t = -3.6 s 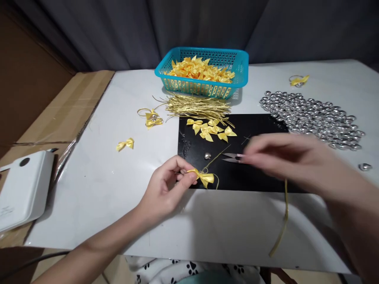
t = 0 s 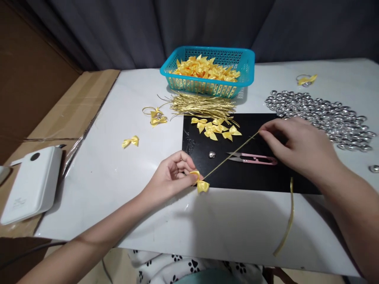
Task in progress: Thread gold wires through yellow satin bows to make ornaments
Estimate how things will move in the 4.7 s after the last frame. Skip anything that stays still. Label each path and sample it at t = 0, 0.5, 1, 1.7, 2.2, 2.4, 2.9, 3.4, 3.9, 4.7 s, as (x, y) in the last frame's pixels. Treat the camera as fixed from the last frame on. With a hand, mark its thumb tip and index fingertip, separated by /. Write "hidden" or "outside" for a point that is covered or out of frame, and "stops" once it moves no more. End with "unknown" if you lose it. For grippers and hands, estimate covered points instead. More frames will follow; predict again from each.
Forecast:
yellow satin bow: (200, 181) (200, 189) (194, 181) (199, 194) (209, 188) (204, 181) (196, 176) (199, 178) (198, 187) (193, 201)
pink thread snips: (252, 159) (252, 159) (252, 159) (252, 159) (254, 159) (254, 161) (220, 196) (223, 193) (239, 201) (226, 202)
thin gold thread: (232, 155) (231, 158) (233, 149) (221, 154) (225, 150) (224, 151) (220, 150) (221, 152) (219, 153) (215, 161)
left hand: (202, 175)/(192, 171) (200, 185)/(196, 186) (192, 180)/(205, 184) (198, 192)/(216, 177) (202, 188)/(223, 169) (198, 182)/(218, 163) (185, 176)/(221, 159) (189, 179)/(219, 160) (195, 186)/(216, 164) (193, 195)/(224, 176)
right hand: (261, 135)/(261, 136) (262, 135)/(258, 135) (265, 129)/(263, 131) (253, 147)/(250, 138) (266, 159)/(256, 152) (264, 169)/(251, 161) (226, 214)/(234, 216) (226, 211)/(237, 213) (250, 211)/(241, 199) (238, 210)/(237, 205)

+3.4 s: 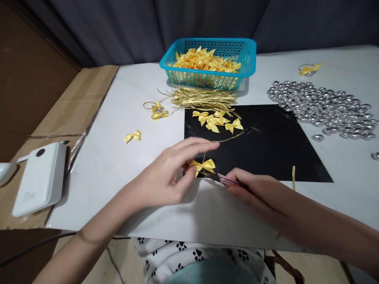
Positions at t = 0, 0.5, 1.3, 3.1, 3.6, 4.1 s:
yellow satin bow: (203, 166) (202, 175) (198, 187) (200, 182) (187, 176) (188, 173)
pink thread snips: (226, 181) (242, 186) (229, 187) hidden hidden (273, 152)
thin gold thread: (224, 140) (222, 142) (219, 148) (255, 160) (250, 157) hidden
left hand: (193, 168)/(222, 149) (200, 174)/(219, 153) (198, 182)/(228, 162) (198, 180)/(223, 168) (183, 178)/(203, 162) (185, 177)/(199, 160)
right hand: (230, 196)/(241, 200) (254, 194)/(245, 184) (243, 194)/(240, 191) unknown

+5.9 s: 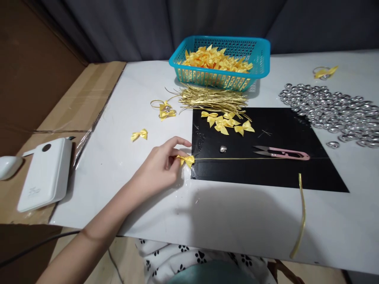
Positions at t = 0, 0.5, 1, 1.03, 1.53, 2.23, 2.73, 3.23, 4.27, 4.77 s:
yellow satin bow: (185, 160) (179, 155) (194, 163) (196, 164) (199, 162) (210, 165) (217, 172) (208, 183) (196, 185) (194, 176)
thin gold thread: (255, 159) (249, 156) (233, 161) (233, 161) (231, 167) (286, 170) (287, 169) (246, 151) (257, 153) (261, 149)
left hand: (179, 162)/(190, 149) (173, 158)/(184, 145) (189, 162)/(196, 149) (191, 163)/(198, 150) (191, 161)/(195, 157) (197, 165)/(205, 161) (202, 171)/(213, 175) (201, 178)/(208, 184) (188, 184)/(206, 191) (185, 177)/(195, 180)

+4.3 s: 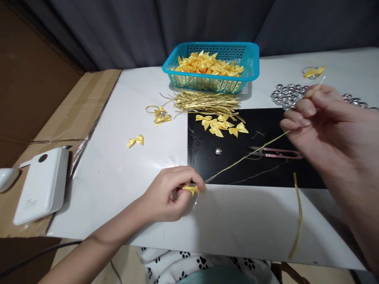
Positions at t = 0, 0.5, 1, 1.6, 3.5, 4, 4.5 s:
yellow satin bow: (191, 189) (189, 180) (189, 183) (191, 182) (189, 167) (183, 165) (185, 166)
thin gold thread: (249, 155) (251, 151) (249, 152) (220, 172) (259, 158) (260, 165) (256, 172)
left hand: (183, 189)/(201, 195) (180, 182)/(190, 184) (182, 179)/(183, 183) (186, 179)/(187, 183) (180, 170)/(171, 177) (174, 168)/(163, 176) (177, 172)/(170, 177)
right hand: (302, 98)/(319, 100) (323, 91)/(339, 92) (303, 101)/(313, 103) (228, 148)/(228, 152) unknown

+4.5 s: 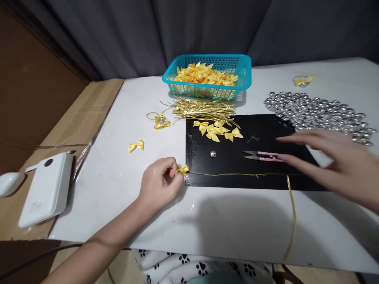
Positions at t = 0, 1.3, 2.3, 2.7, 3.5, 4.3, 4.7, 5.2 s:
yellow satin bow: (183, 170) (194, 179) (198, 185) (199, 185) stops
pink thread snips: (268, 156) (216, 170) (212, 182) (213, 182) (212, 182) (215, 179) (214, 181) (214, 182)
thin gold thread: (249, 175) (289, 175) (268, 172) (268, 172) (267, 172) stops
left hand: (176, 175)/(168, 180) (187, 178)/(190, 179) (190, 183)/(194, 186) (190, 183)/(194, 187) (191, 183)/(193, 188) stops
right hand: (271, 157)/(268, 146) (212, 172)/(220, 182) (208, 187)/(227, 193) (209, 187)/(228, 195) (208, 186)/(228, 195) (213, 186)/(228, 195) (210, 189)/(229, 197) (208, 188)/(227, 197)

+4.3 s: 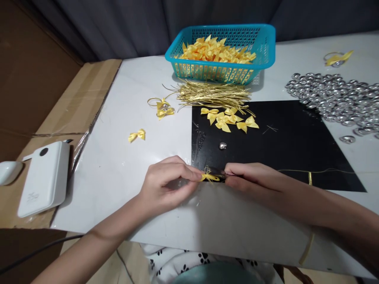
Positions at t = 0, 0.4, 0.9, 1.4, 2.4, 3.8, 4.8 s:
yellow satin bow: (209, 177) (210, 180) (210, 180) (210, 182) (210, 181) (212, 189) (204, 184)
pink thread snips: (226, 174) (226, 178) (225, 179) (224, 178) (224, 178) (232, 169) (316, 114)
thin gold thread: (300, 170) (300, 171) (298, 171) (298, 171) (297, 171) (300, 172) (257, 152)
left hand: (197, 178)/(202, 185) (198, 179)/(203, 186) (198, 178)/(202, 187) (198, 179)/(201, 188) (198, 179)/(200, 188) (203, 187)/(204, 199) (195, 183)/(196, 189)
right hand: (224, 183)/(241, 193) (220, 186)/(242, 195) (218, 185)/(239, 195) (219, 186)/(245, 195) (218, 184)/(242, 194) (211, 190)/(220, 192) (286, 124)/(305, 128)

